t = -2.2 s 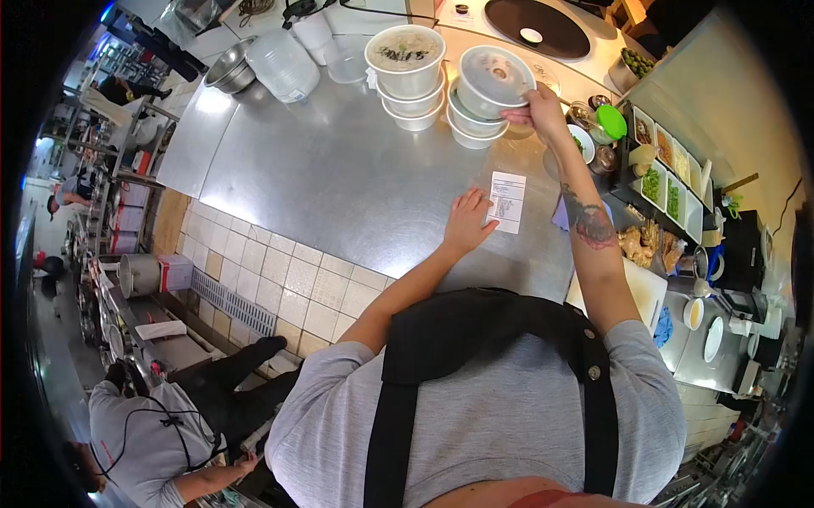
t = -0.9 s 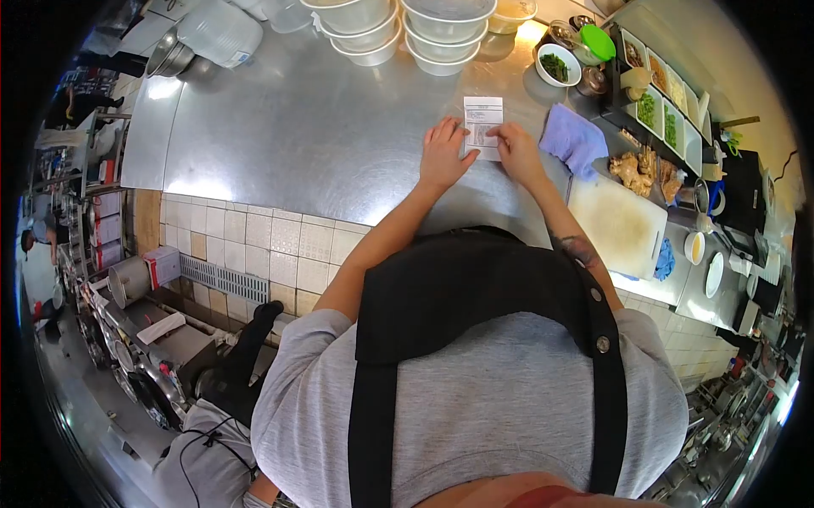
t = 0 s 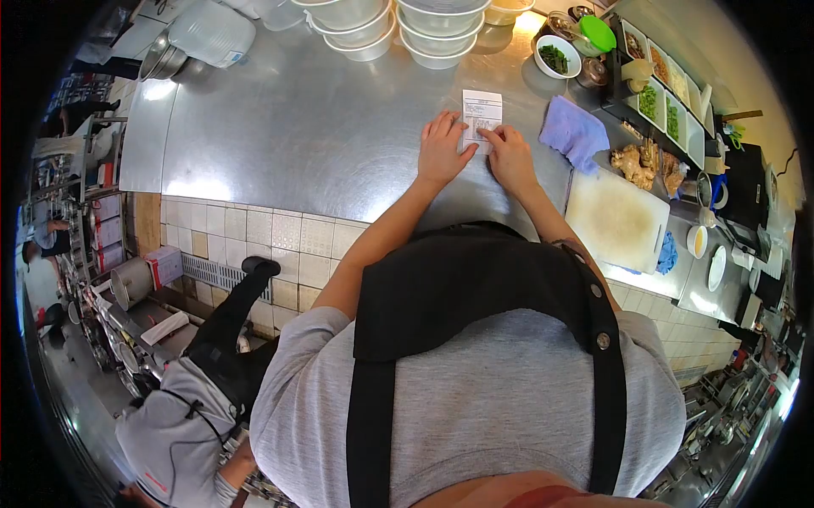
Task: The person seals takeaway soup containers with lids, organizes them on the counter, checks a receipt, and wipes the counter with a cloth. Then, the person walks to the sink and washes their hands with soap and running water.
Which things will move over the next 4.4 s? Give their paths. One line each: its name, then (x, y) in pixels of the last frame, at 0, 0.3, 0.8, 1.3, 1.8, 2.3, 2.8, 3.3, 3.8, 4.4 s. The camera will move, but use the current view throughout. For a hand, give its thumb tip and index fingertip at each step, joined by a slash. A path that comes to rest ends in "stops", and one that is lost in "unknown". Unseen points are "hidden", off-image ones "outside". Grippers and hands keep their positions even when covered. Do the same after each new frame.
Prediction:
white lidded takeaway soup container: (441, 10) (441, 10) (441, 10) (441, 10) (441, 10) outside outside outside outside outside
stack of two white takeaway containers: (439, 47) (439, 47) (439, 47) (439, 47) (439, 47) (430, 12) outside outside outside outside
printed paper receipt: (481, 121) (481, 121) (481, 121) (481, 121) (481, 121) (476, 123) outside outside outside outside
lidded container of yellow soup: (506, 9) (506, 9) (506, 9) (506, 9) (506, 9) (506, 9) (506, 9) (506, 9) (506, 9) outside
right hand: (495, 149)/(484, 132) (495, 148)/(484, 131) (493, 145)/(485, 125) (494, 141)/(488, 122) (458, 93)/(459, 62) (421, 31)/(433, 29) (484, 10)/(485, 10) outside outside outside/(503, 1)

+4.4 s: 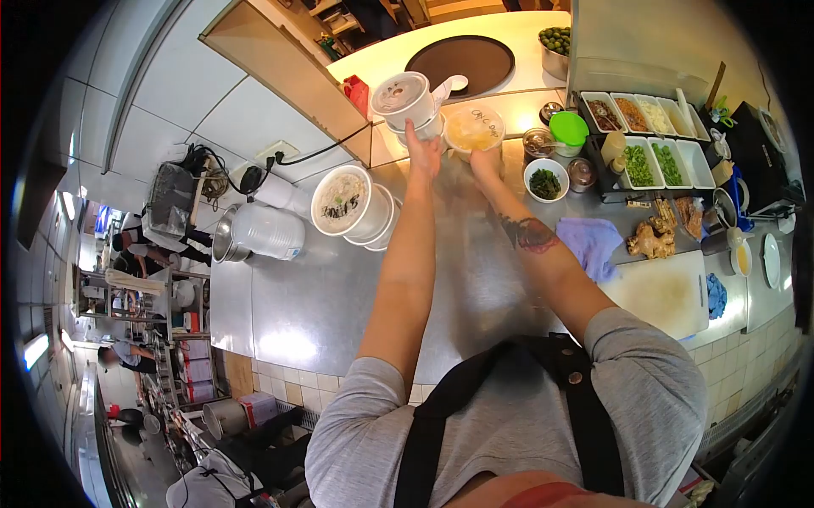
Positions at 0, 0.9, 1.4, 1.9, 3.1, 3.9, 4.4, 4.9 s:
stack of three white takeaway containers: (356, 208) (385, 170) (398, 162) stops
blue cleaning cloth: (716, 296) (716, 296) (716, 296) (711, 290) (769, 297) (754, 302) stops
white paper napkin: hidden hidden (772, 253) (772, 253) (772, 253) (772, 257) (777, 245) (792, 253)
left hand: (405, 120)/(418, 124) (362, 210)/(377, 194) (517, 283)/(495, 275) (646, 344)/(640, 325) (735, 325)/(737, 308) (767, 257)/(763, 253) (773, 256)/(772, 256) (779, 289)/(777, 282)
right hand: (474, 149)/(482, 146) (584, 352)/(577, 337) (669, 375)/(668, 365) (720, 304)/(720, 290) (771, 308)/(775, 297) (773, 270)/(776, 266) (775, 256)/(773, 250) (794, 256)/(792, 251)

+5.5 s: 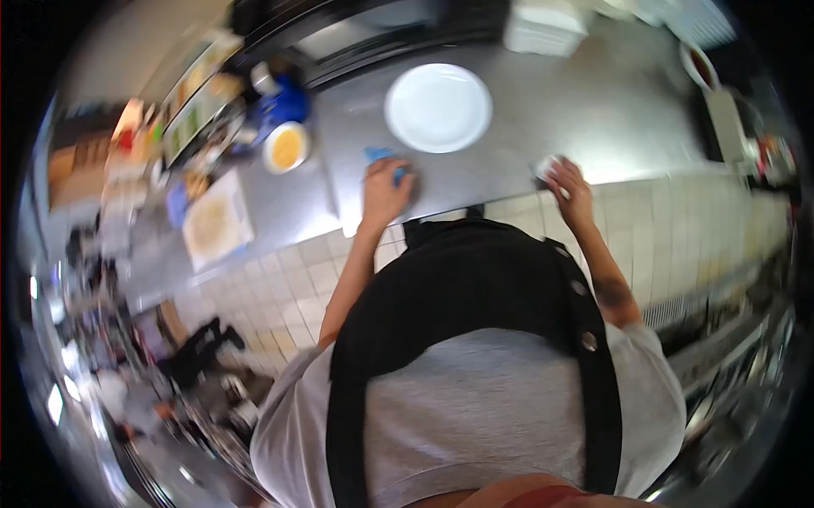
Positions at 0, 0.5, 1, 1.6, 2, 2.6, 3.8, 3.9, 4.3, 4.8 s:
white paper napkin: (548, 169) (580, 166) (594, 153) (554, 179) (592, 184) (565, 210) hidden hidden (764, 292) hidden
left hand: (409, 177)/(405, 166) (403, 191)/(397, 176) (406, 190)/(400, 176) (418, 184)/(413, 164) (451, 169)/(456, 151) (594, 191)/(603, 180) (794, 271)/(795, 258) (797, 264)/(794, 253) unknown
right hand: (551, 182)/(552, 173) (587, 170)/(588, 155) (594, 155)/(596, 144) (556, 188)/(554, 177) (592, 183)/(596, 184) (555, 210)/(562, 206) (672, 333)/(667, 335) (679, 330)/(674, 332) (763, 294)/(762, 295) (751, 291)/(751, 294)

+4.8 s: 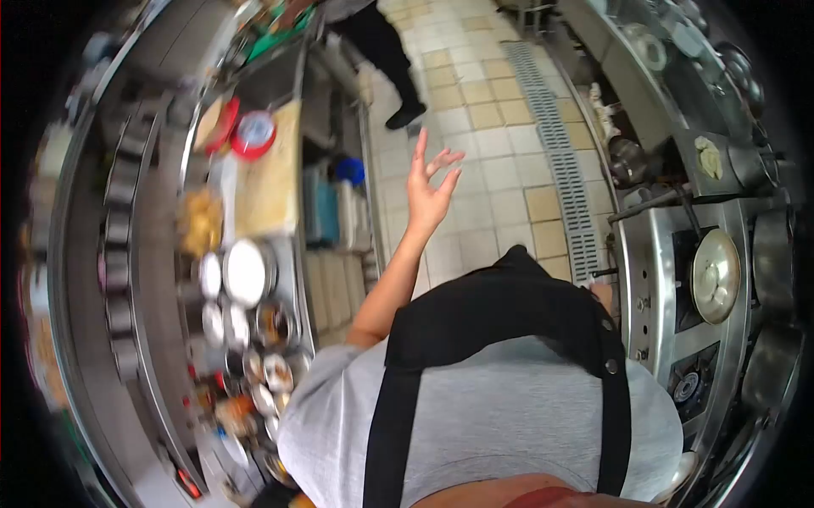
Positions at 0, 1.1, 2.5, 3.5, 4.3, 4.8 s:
white paper napkin: hidden (546, 15) outside hidden hidden hidden
metal faucet handle: hidden hidden hidden hidden outside (653, 12)
left hand: (457, 174)/(425, 133) (452, 1)/outside outside outside outside (654, 12)/(654, 13)
right hand: (584, 286)/(589, 288) (546, 14)/(545, 14) outside (433, 1)/(435, 4) (556, 46)/(557, 54) (617, 5)/(616, 9)

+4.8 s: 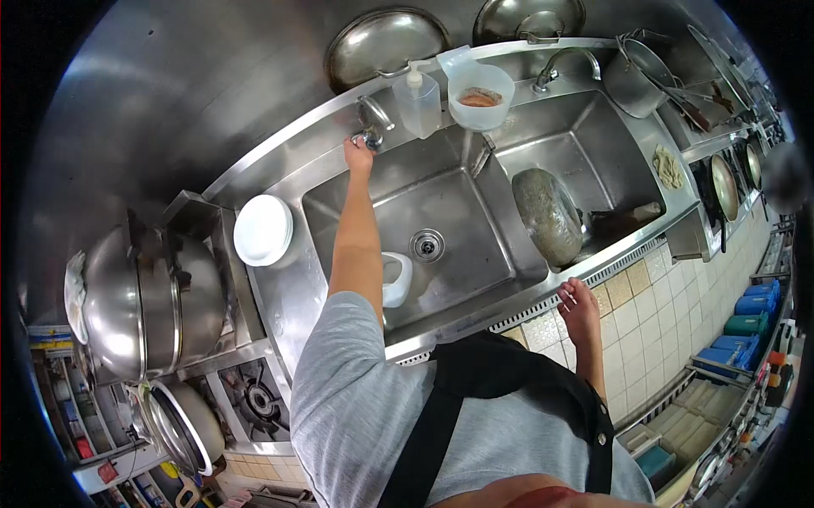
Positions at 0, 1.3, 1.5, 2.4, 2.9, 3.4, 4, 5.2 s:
left hand: (357, 137)/(350, 136) (434, 190)/(405, 150) (449, 179)/(407, 142) (388, 75)/(393, 64) (374, 85)/(382, 62) (373, 82)/(381, 61) (372, 79)/(383, 58) (381, 103)/(420, 79)
right hand: (578, 282)/(569, 280) (408, 156)/(403, 157) (408, 139)/(400, 153) (404, 64)/(414, 63) (404, 66)/(404, 69) (405, 67)/(402, 69) (408, 63)/(403, 58) (414, 109)/(417, 80)

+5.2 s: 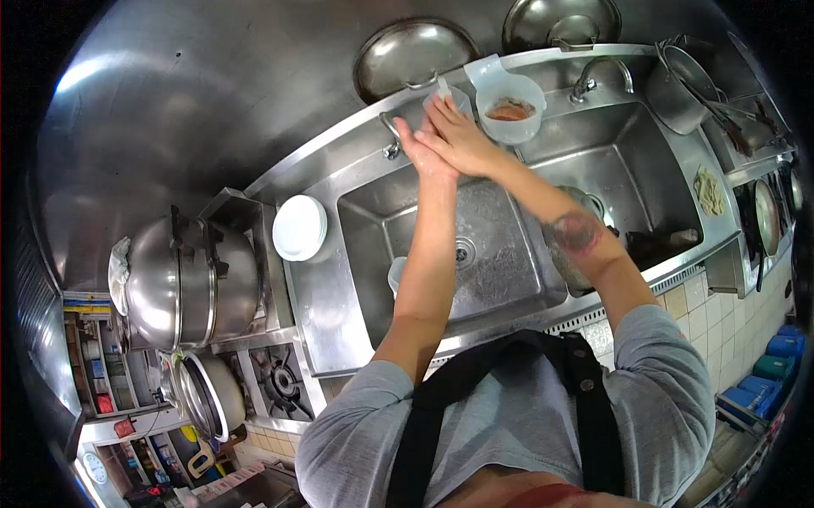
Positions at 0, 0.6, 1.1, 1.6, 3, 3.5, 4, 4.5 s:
left hand: (396, 123)/(436, 96) (477, 201)/(470, 164) (520, 234)/(515, 199) (530, 246)/(519, 181) (544, 288)/(511, 199) (540, 276)/(477, 186) (498, 211)/(475, 159) (494, 199)/(475, 163)
right hand: (424, 130)/(432, 98) (481, 166)/(471, 149) (518, 176)/(498, 184) (524, 167)/(500, 178) (521, 177)/(495, 199) (494, 172)/(472, 190) (478, 190)/(477, 187) (479, 211)/(493, 189)

